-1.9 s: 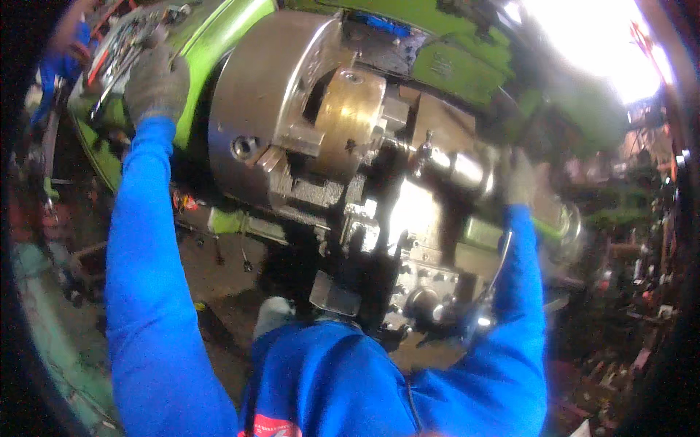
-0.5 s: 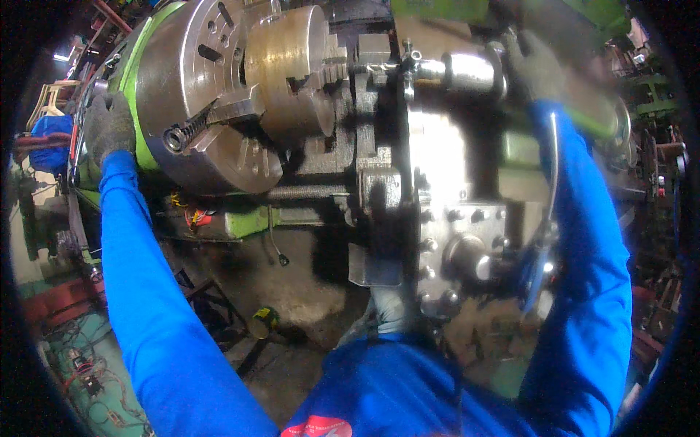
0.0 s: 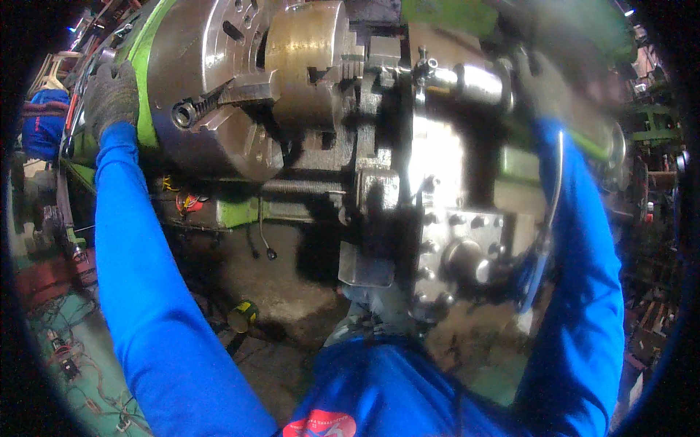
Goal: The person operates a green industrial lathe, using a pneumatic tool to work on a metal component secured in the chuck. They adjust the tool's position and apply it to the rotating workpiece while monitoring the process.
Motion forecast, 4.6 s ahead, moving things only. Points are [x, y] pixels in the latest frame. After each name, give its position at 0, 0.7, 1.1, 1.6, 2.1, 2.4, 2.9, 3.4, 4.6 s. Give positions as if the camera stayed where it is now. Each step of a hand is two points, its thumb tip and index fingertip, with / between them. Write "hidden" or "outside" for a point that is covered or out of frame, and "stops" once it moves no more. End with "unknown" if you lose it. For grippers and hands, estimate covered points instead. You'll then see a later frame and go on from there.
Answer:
right hand: [515, 51]/[528, 57] [516, 54]/[526, 59] [516, 53]/[523, 61] [515, 53]/[521, 59] [517, 53]/[523, 58] [516, 54]/[523, 62] [517, 55]/[523, 62] [517, 55]/[523, 60] [544, 90]/[544, 61]

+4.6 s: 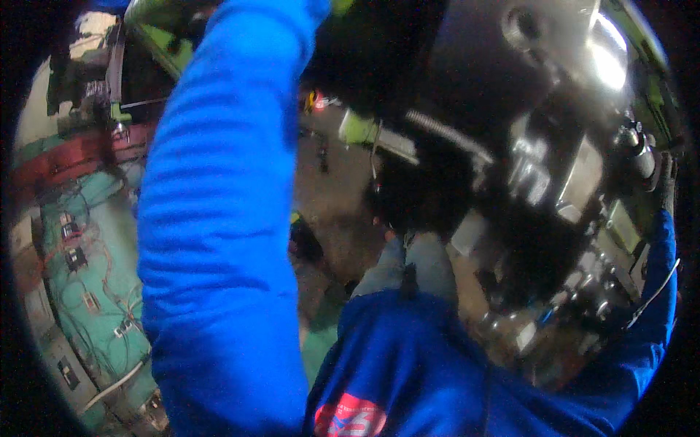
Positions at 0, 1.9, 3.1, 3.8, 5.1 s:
left hand: outside outside outside outside [558, 209]/[567, 206]
right hand: [659, 173]/[669, 152] [665, 156]/[667, 159] [621, 93]/[606, 84] [626, 107]/[609, 88] [651, 144]/[658, 137]

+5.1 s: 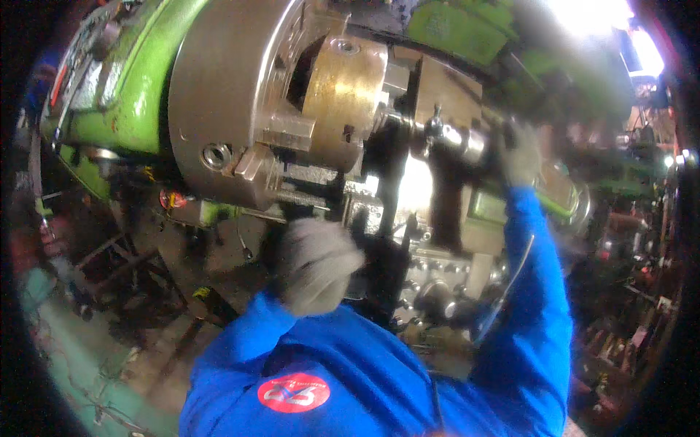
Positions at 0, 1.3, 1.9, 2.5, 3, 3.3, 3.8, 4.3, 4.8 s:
left hand: [337, 253]/[345, 248] [411, 160]/[410, 157] [445, 190]/[451, 175] [412, 181]/[411, 169] [409, 138]/[413, 143] [411, 140]/[416, 150] [415, 129]/[422, 136] [414, 122]/[425, 131] [414, 124]/[425, 135]
right hand: [502, 134]/[513, 122] [508, 138]/[517, 125] [466, 171]/[466, 157] [511, 132]/[519, 125] [515, 134]/[523, 129] stops

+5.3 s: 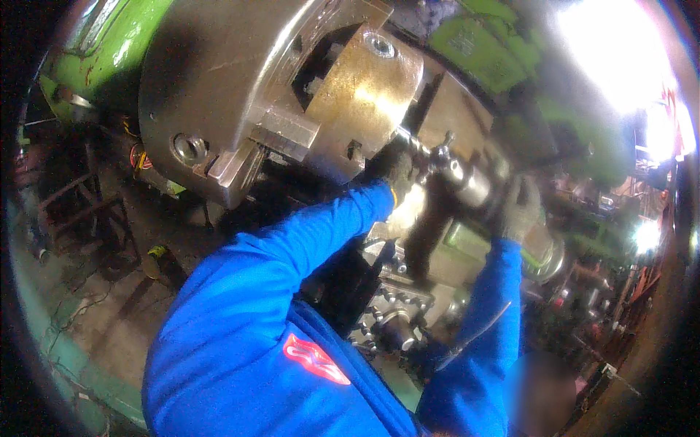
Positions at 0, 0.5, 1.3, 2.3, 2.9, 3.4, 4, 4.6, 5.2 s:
small thin metal rod tool: hidden hidden [391, 178] [418, 187] [388, 182] [432, 232] [434, 237] [414, 205] [411, 193]
left hand: [419, 153]/[421, 159] [416, 167]/[417, 168] [384, 176]/[387, 184] [404, 216]/[406, 211] [387, 190]/[387, 196] [414, 221]/[424, 217] [410, 198]/[418, 203] stops

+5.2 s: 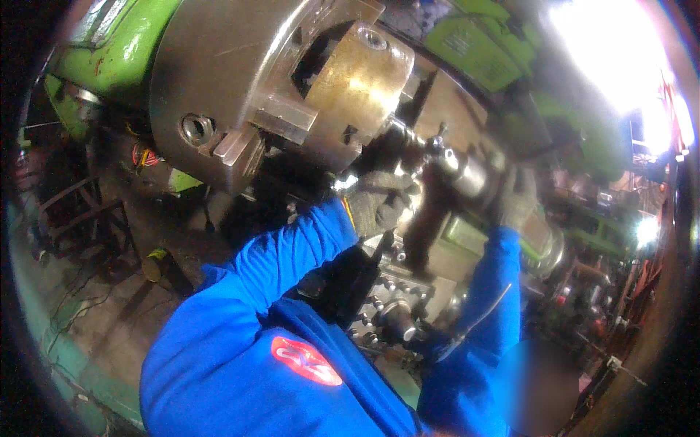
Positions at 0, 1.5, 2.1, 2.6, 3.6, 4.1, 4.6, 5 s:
left hand: [409, 186]/[416, 191] [398, 167]/[406, 166] [419, 175]/[419, 175] [408, 181]/[410, 186] [295, 180]/[311, 168] [162, 37]/[168, 14] [162, 34]/[174, 7] [164, 24]/outside
right hand: [510, 167]/[516, 167] [392, 203]/[384, 185] [411, 244]/[413, 225] [407, 243]/[408, 231] [467, 169]/[469, 159] [465, 165]/[469, 155] [457, 169]/[465, 160] [432, 168]/[423, 161]

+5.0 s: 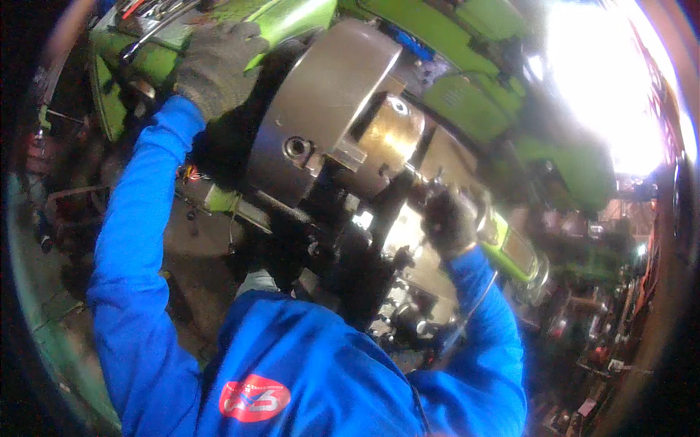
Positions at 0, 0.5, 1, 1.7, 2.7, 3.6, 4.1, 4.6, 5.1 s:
small thin metal rod tool: hidden hidden [445, 152] hidden hidden hidden hidden hidden [389, 389]
left hand: [251, 64]/[261, 43] [255, 61]/[260, 42] [253, 59]/[259, 43] [250, 59]/[258, 42] [254, 60]/[255, 49] [253, 57]/[249, 53] [250, 57]/[252, 46] [257, 55]/[257, 43] [277, 68]/[271, 46]
right hand: [432, 198]/[426, 194] [459, 189]/[458, 172] [454, 159]/[443, 153] [449, 167]/[439, 163] [458, 150]/[447, 141] [447, 172]/[440, 172] [480, 183]/[479, 175] [509, 333]/[517, 323] [416, 410]/[420, 404]

